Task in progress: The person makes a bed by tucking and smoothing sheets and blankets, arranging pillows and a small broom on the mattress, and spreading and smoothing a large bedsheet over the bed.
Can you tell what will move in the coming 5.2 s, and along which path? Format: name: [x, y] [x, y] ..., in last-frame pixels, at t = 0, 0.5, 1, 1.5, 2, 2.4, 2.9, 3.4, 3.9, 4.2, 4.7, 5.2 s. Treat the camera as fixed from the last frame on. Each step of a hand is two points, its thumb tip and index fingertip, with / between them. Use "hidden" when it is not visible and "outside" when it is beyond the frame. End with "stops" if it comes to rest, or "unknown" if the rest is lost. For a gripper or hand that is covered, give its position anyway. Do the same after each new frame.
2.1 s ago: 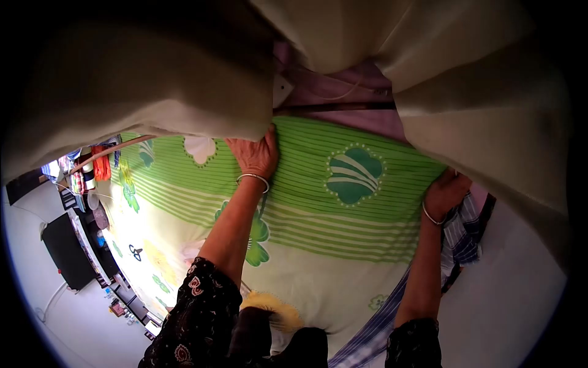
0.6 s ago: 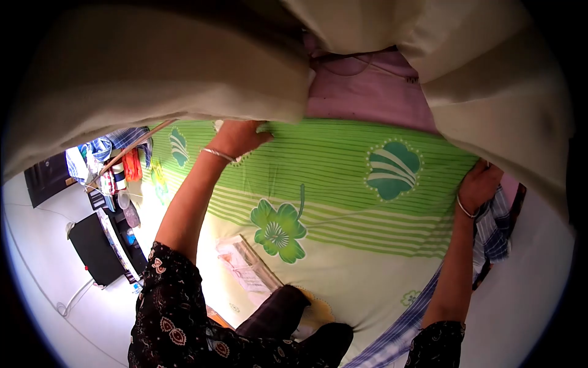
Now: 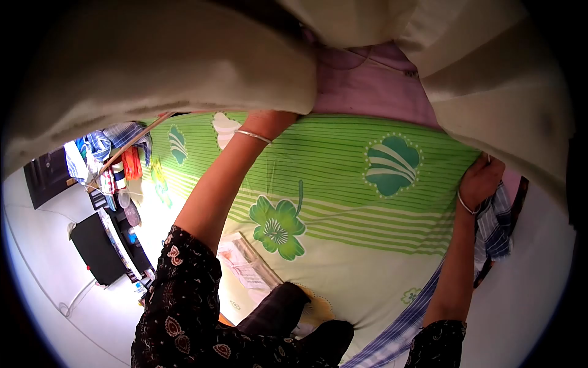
green floral bedsheet: [308, 224] [309, 224] [311, 224] [312, 224] [312, 224] [313, 227] [302, 231] [286, 232] [278, 228] [277, 225] [332, 229] [349, 258]
left hand: [299, 91]/[304, 83] [326, 98]/[326, 79] [294, 138]/[305, 128] [307, 111]/[309, 105] [303, 150]/[304, 137] [299, 153]/[296, 140] [288, 162]/[288, 158] [266, 148]/[268, 136] [226, 130]/[228, 120] [236, 140]/[233, 133] [334, 145]/[319, 119] [333, 145]/[317, 119]
right hand: [486, 152]/[492, 152] [487, 151]/[491, 153] [485, 153]/[495, 148] [486, 154]/[494, 148] [485, 151]/[497, 146] [485, 153]/[495, 148] [487, 156]/[493, 152] [484, 154]/[493, 154] [484, 154]/[492, 153] [485, 153]/[494, 152] [484, 153]/[492, 151] [442, 240]/[448, 236]

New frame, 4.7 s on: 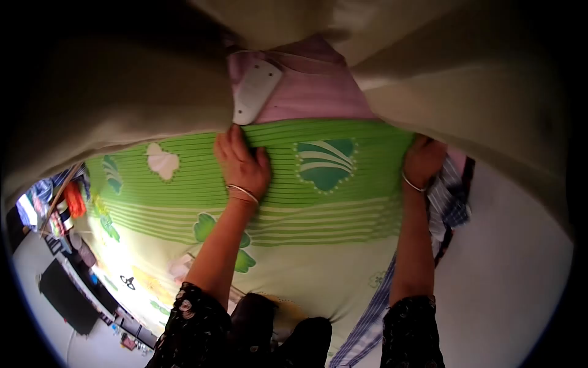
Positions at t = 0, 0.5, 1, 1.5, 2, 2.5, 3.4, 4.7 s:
green floral bedsheet: [276, 235] [289, 248] [296, 250] [295, 252] [278, 242] [272, 232] [265, 222] [333, 211]
blue plaid cloth: [441, 212] [441, 212] [415, 272] [408, 286] [409, 270] [447, 202] [449, 193] [460, 184]
left hand: [262, 147]/[243, 123] [260, 147]/[240, 123] [263, 148]/[243, 124] [261, 148]/[242, 124] [258, 148]/[239, 123] [257, 151]/[236, 123] [237, 68]/[243, 57] [340, 110]/[339, 100]
right hand: [425, 129]/[433, 126] [395, 221]/[400, 217] [421, 203]/[422, 198] [413, 231]/[417, 221] [437, 184]/[439, 180] [431, 111]/[440, 103] [434, 109]/[442, 103] [413, 110]/[430, 101]

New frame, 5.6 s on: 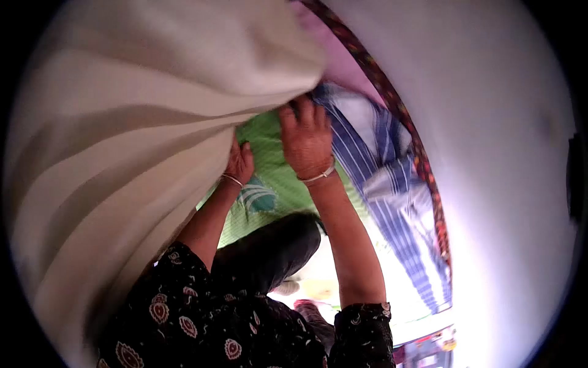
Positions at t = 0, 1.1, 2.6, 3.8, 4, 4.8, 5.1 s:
green floral bedsheet: [280, 193] [346, 286] stops
blue plaid cloth: [390, 189] [416, 243] [351, 342] [352, 320] [344, 323] [324, 334] [328, 307]
left hand: [249, 147]/[233, 129] [369, 130]/[378, 103] [295, 325]/[308, 322] [269, 317]/[289, 308] [263, 323]/[286, 316] [234, 337]/[237, 336] [240, 298]/[241, 289]
right hand: [288, 127]/[286, 104] [298, 288]/[302, 285] [304, 296]/[302, 285] [329, 302]/[326, 288] [323, 304]/[320, 298] [321, 308]/[317, 304] [319, 302]/[316, 298]

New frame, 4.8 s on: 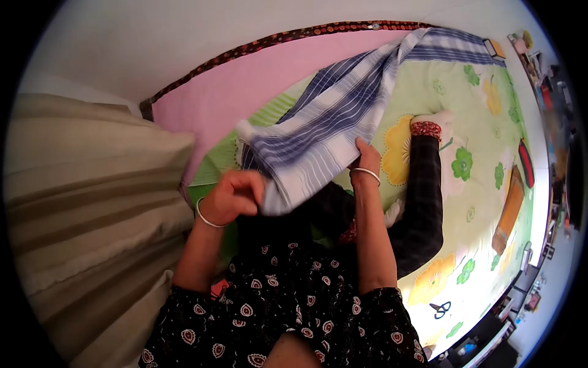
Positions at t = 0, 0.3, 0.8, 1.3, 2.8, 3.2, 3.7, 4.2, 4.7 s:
blue plaid cloth: [345, 106] [330, 113] [327, 120] [307, 88] [304, 40] [327, 39] [319, 40] stops
left hand: [258, 207]/[258, 201] [279, 212]/[277, 209] [285, 219]/[288, 206] [172, 122]/[169, 99] [137, 58]/[136, 57] [138, 60]/[139, 53] [141, 73]/[142, 66] [129, 65]/[130, 57] [124, 67]/[124, 67]
right hand: [360, 135]/[356, 140] [357, 140]/[355, 144] [355, 139]/[350, 142] [346, 137]/[337, 142] [327, 140]/[323, 143] [332, 143]/[328, 145] [336, 141]/[331, 144] stops

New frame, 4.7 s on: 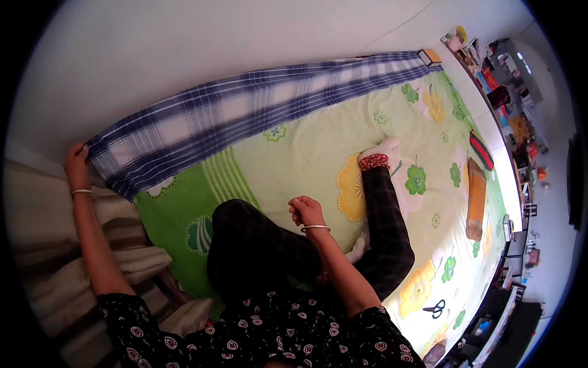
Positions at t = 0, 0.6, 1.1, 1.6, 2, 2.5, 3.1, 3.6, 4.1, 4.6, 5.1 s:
blue plaid cloth: [262, 99] [267, 96] [263, 99] [258, 104] [244, 108] [246, 113] [257, 104] [259, 109] [291, 153] [291, 166] [305, 189]
left hand: [87, 146]/[87, 146] [85, 146]/[87, 151] [88, 151]/[86, 153] [92, 151]/[92, 152] [96, 153]/[95, 157] [101, 154]/[101, 146] [87, 159]/[90, 158] [92, 216]/[95, 212] [116, 276]/[119, 277] [90, 253]/[95, 259] [90, 250]/[92, 250]
right hand: [294, 200]/[291, 203] [291, 171]/[289, 174] [271, 181]/[270, 186] [280, 194]/[277, 196] [281, 197]/[279, 201] [282, 196]/[281, 201] [285, 197]/[283, 200] [306, 131]/[303, 109] [329, 137]/[318, 127] [350, 115]/[338, 105] [367, 131]/[358, 120]

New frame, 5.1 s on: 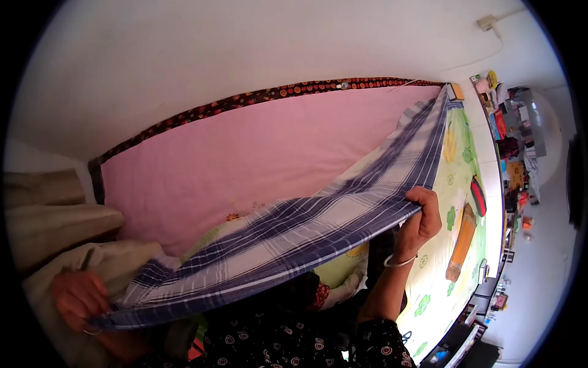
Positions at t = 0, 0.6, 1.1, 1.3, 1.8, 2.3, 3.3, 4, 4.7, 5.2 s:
blue plaid cloth: [317, 225] [287, 113] [283, 114] [266, 117] [275, 111] stops
tied bundle of papers: hidden hidden hidden hidden hidden hidden hidden [362, 310] [445, 296] [314, 257]
left hand: [85, 322]/[84, 312] [68, 162]/[67, 158] [93, 142]/[90, 141] [103, 142]/[103, 141] [140, 150]/[134, 144] [149, 155]/[136, 142] [164, 194]/[155, 181] [189, 191]/[191, 178] [307, 252]/[306, 228] [279, 260]/[287, 233]
right hand: [415, 208]/[412, 196] [286, 86]/[284, 84] [244, 124]/[244, 99] [236, 163]/[236, 138] [221, 158]/[222, 136] [242, 172]/[245, 149] [385, 337]/[386, 335] [366, 318]/[361, 315] [462, 304]/[470, 299] [375, 223]/[368, 214]

